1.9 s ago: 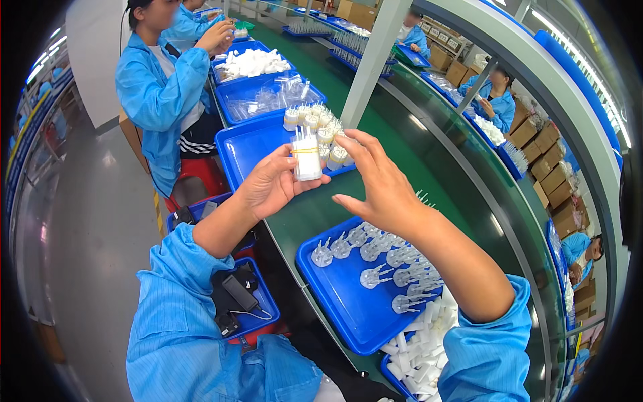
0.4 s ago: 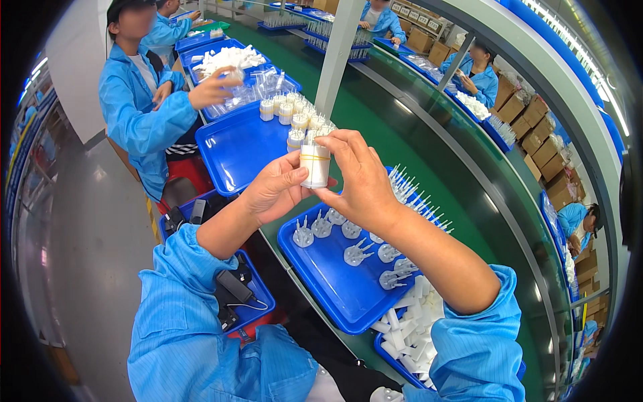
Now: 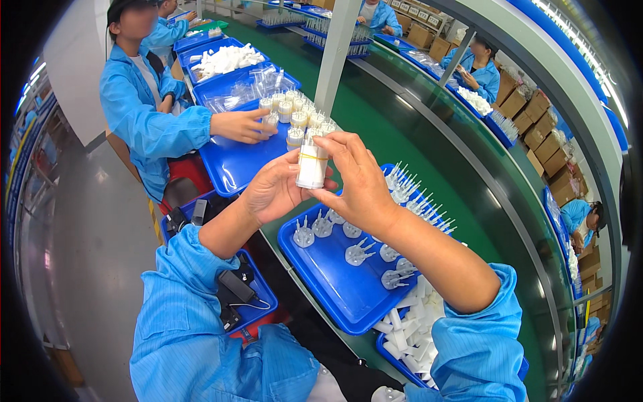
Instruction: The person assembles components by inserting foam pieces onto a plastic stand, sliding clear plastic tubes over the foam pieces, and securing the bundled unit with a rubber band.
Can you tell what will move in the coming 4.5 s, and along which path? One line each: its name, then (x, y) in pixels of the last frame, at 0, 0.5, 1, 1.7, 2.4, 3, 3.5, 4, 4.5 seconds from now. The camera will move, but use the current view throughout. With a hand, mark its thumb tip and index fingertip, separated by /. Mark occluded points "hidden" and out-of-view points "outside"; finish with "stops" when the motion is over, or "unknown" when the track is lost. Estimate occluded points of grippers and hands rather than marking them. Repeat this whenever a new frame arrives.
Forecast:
rubber-banded foam and tube bundle: (311, 166) (256, 146) (253, 152) stops
rubber-banded foam and tube bundle: hidden hidden (281, 113) (281, 91) (381, 233) (388, 225) (393, 216) (390, 211) (384, 200)
left hand: (299, 163)/(322, 145) (259, 157)/(264, 131) (280, 127)/(280, 116) (285, 98)/(274, 78) (374, 224)/(380, 199) (383, 226)/(388, 203) (382, 214)/(399, 202) (387, 230)/(388, 190) (373, 210)/(376, 188)
right hand: (318, 189)/(320, 141) (375, 248)/(368, 219) (442, 292)/(442, 271) (439, 285)/(441, 264) (383, 258)/(392, 209) (379, 251)/(402, 203) (393, 240)/(411, 196) (390, 233)/(414, 196) (378, 220)/(405, 189)

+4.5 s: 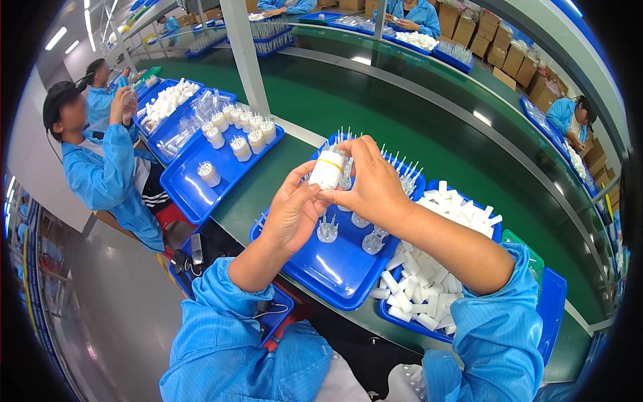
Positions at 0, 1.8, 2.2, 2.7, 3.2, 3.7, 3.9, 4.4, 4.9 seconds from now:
rubber-banded foam and tube bundle: (328, 170) (212, 132) (255, 129) (261, 133) (260, 133) (253, 143) (256, 143) (234, 148) (206, 146)
left hand: (316, 184)/(318, 162) (202, 141)/(213, 131) (255, 141)/(260, 124) (251, 141)/(261, 130) (252, 143)/(261, 131) (250, 145)/(260, 132) (242, 149)/(252, 134) (226, 156)/(241, 143) (199, 156)/(209, 141)
right hand: (329, 192)/(344, 151) (393, 199)/(391, 151) (272, 151)/(256, 97) (272, 151)/(261, 112) (268, 144)/(261, 110) (265, 151)/(247, 116) (284, 178)/(248, 133) (443, 298)/(446, 272) unknown

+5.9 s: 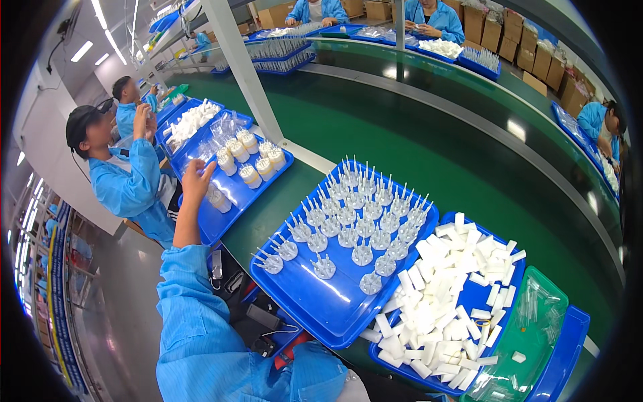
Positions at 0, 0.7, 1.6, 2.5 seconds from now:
rubber-banded foam and tube bundle: hidden hidden (256, 145) (297, 179)
left hand: (211, 165)/(200, 166) (260, 173)/(246, 161) (254, 152)/(252, 132) (280, 176)/(287, 156)

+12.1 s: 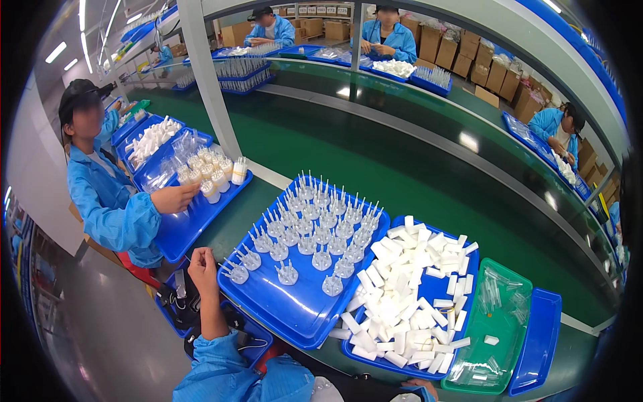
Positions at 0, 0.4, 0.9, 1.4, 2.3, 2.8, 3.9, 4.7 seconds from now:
left hand: (206, 249)/(210, 253) (203, 250)/(207, 254) (200, 250)/(204, 252) (213, 236)/(207, 241) (156, 245)/(171, 252) (310, 281)/(317, 265) (311, 288)/(322, 271) (313, 277)/(315, 269)
right hand: (397, 389)/(395, 382) (401, 392)/(399, 382) (401, 387)/(398, 380) outside/(408, 395) outside outside (449, 349)/(456, 336) outside

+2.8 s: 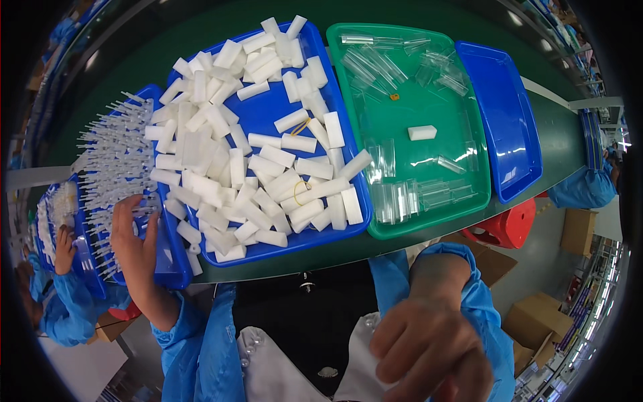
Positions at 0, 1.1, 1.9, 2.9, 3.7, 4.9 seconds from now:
clear plastic pronged stand: (148, 209) (148, 209) (147, 201) (130, 234) (264, 265) (279, 252)
white foam piece: hidden hidden hidden (305, 169) (317, 183) (319, 187)
left hand: (147, 215)/(136, 198) (156, 218)/(144, 198) (150, 207)/(143, 200) (142, 239)/(125, 234) (260, 270)/(250, 254) (276, 259)/(269, 245)
right hand: outside (307, 204)/(295, 181) unknown

